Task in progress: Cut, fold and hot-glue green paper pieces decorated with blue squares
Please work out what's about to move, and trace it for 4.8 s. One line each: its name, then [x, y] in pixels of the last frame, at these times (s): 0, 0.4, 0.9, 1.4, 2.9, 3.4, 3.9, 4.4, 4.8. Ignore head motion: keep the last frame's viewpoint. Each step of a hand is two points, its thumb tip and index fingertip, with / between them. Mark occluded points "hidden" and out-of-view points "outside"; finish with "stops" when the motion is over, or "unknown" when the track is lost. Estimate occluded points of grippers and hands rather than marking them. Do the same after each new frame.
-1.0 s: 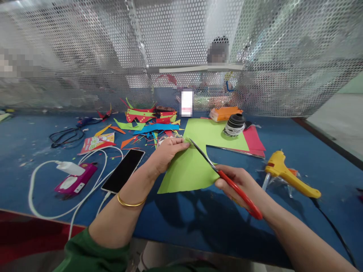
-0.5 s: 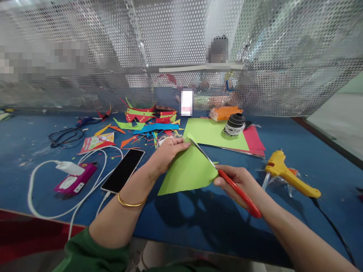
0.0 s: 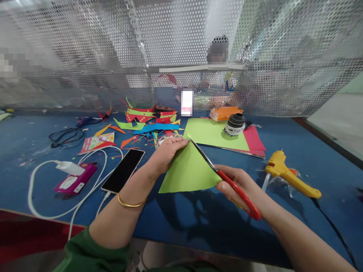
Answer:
scissors with red and yellow handles: [222, 175] [223, 175] [223, 175] [229, 162] [227, 178] stops
green paper triangle: [188, 171] [188, 172] [187, 173] [191, 169] [133, 152] [144, 160] [163, 172] [171, 172] [163, 169]
narrow green paper offcut: [200, 145] [200, 145] [199, 145] [200, 147] [193, 155] [194, 154] [188, 131] [175, 127] [167, 124]
left hand: [192, 142]/[192, 145] [194, 145]/[194, 148] [196, 145]/[195, 151] [194, 144]/[192, 149] [147, 137]/[147, 128] [157, 145]/[162, 135] [173, 153]/[188, 154] [182, 152]/[192, 153] [183, 157]/[183, 156]
right hand: [211, 185]/[204, 179] [212, 182]/[203, 176] [211, 182]/[203, 178] [216, 165]/[215, 162] unknown

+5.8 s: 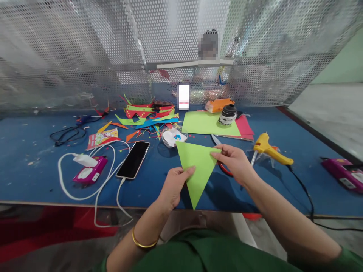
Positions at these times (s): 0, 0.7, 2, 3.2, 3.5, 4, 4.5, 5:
green paper triangle: [197, 166] [200, 166] [190, 181] [187, 174] stops
left hand: [199, 167]/[197, 172] [198, 171]/[197, 177] [181, 176]/[179, 181] [177, 175]/[176, 180] [177, 176]/[177, 179] [176, 175]/[175, 178] [177, 177]/[180, 174] [178, 175]/[181, 174]
right hand: [210, 151]/[212, 151] [210, 157]/[212, 158] [204, 190]/[194, 181] [195, 173]/[196, 174] stops

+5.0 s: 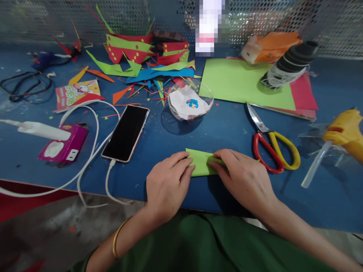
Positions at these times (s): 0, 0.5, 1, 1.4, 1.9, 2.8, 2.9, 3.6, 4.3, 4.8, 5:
green paper triangle: [202, 162] [203, 163] [207, 163] [211, 163] [215, 162] [208, 164] [209, 164] [292, 84] [265, 91] [247, 119] [258, 99]
left hand: [191, 164]/[193, 161] [192, 168]/[193, 160] [192, 169]/[192, 160] [193, 170]/[193, 160] [191, 168]/[192, 159] [195, 176]/[197, 165] [195, 179]/[196, 165] [294, 94]/[258, 109] [256, 67]/[235, 89] [274, 57]/[244, 82] [242, 27]/[236, 65]
right hand: [215, 160]/[216, 162] [213, 161]/[218, 161] [224, 159]/[228, 159] [239, 160]/[236, 155] [196, 219]/[197, 177] [231, 179]/[220, 168] [228, 178]/[219, 168] [316, 120]/[312, 98] [260, 116]/[248, 107] [247, 133]/[238, 122] [266, 121]/[255, 108]

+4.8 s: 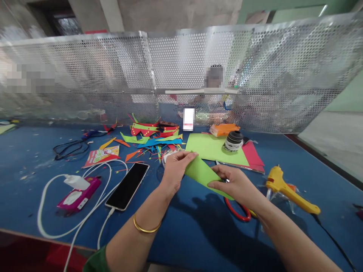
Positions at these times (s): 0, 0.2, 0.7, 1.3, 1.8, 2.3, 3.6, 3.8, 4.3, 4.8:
scissors with red and yellow handles: [234, 202] [234, 202] [234, 202] [234, 188] [238, 166] [231, 166] [226, 180] stops
green paper triangle: [204, 174] [208, 163] [199, 149] [190, 146] [188, 147] [200, 152] [191, 151] stops
left hand: [200, 151]/[197, 156] [187, 143]/[194, 148] [198, 152]/[193, 155] [187, 150]/[185, 152] [187, 150]/[183, 150] [200, 159]/[197, 157] [196, 158]/[196, 158] [198, 160]/[198, 159] stops
right hand: [208, 183]/[206, 175] [212, 175]/[210, 167] [234, 178]/[233, 174] [239, 191]/[236, 187] [227, 170]/[228, 155] [215, 166]/[222, 157] [216, 184]/[217, 170] [216, 183]/[216, 168] [218, 182]/[216, 170] [216, 182]/[216, 174]

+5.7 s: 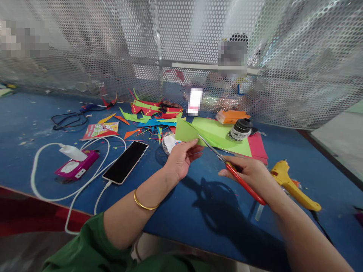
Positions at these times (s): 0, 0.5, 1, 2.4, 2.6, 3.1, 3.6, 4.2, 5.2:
green paper triangle: [195, 134] [193, 133] [195, 134] [193, 135] [193, 135] [196, 140] [198, 141] [197, 141] [200, 144]
left hand: [198, 140]/[197, 141] [198, 139]/[196, 140] [201, 141]/[198, 143] [193, 129]/[190, 130] [192, 129]/[189, 130] [199, 136]/[195, 136] [198, 136]/[195, 136] [196, 135]/[195, 135] [198, 137]/[198, 138]
right hand: [217, 170]/[217, 162] [214, 171]/[216, 159] [213, 172]/[216, 160] [215, 172]/[218, 160] [213, 175]/[216, 157] [215, 171]/[216, 158] [215, 170]/[221, 169] [214, 174]/[217, 162] [212, 170]/[214, 164]

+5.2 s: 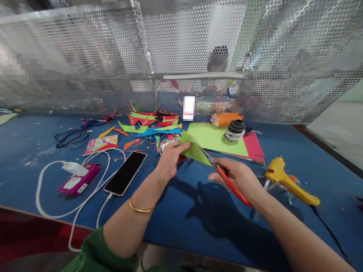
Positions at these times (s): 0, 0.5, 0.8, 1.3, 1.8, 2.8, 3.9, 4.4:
scissors with red and yellow handles: [220, 170] [219, 169] [219, 169] [218, 170] [218, 171] [233, 156] [247, 152] hidden
green paper triangle: [194, 150] [194, 150] [194, 149] [194, 152] [196, 154] [194, 168] [199, 166] [189, 170]
tapered green paper offcut: hidden hidden hidden [165, 140] [166, 140] hidden [212, 177] hidden
left hand: [192, 143]/[192, 144] [193, 143]/[192, 144] [191, 143]/[191, 144] [193, 142]/[192, 146] [196, 144]/[194, 149] [206, 160]/[202, 170] [207, 157]/[204, 162] [196, 153]/[199, 161]
right hand: [207, 173]/[211, 168] [207, 175]/[213, 170] [208, 178]/[213, 171] [210, 178]/[210, 174] [205, 174]/[215, 178] [215, 162]/[216, 152] [228, 153]/[230, 144] unknown

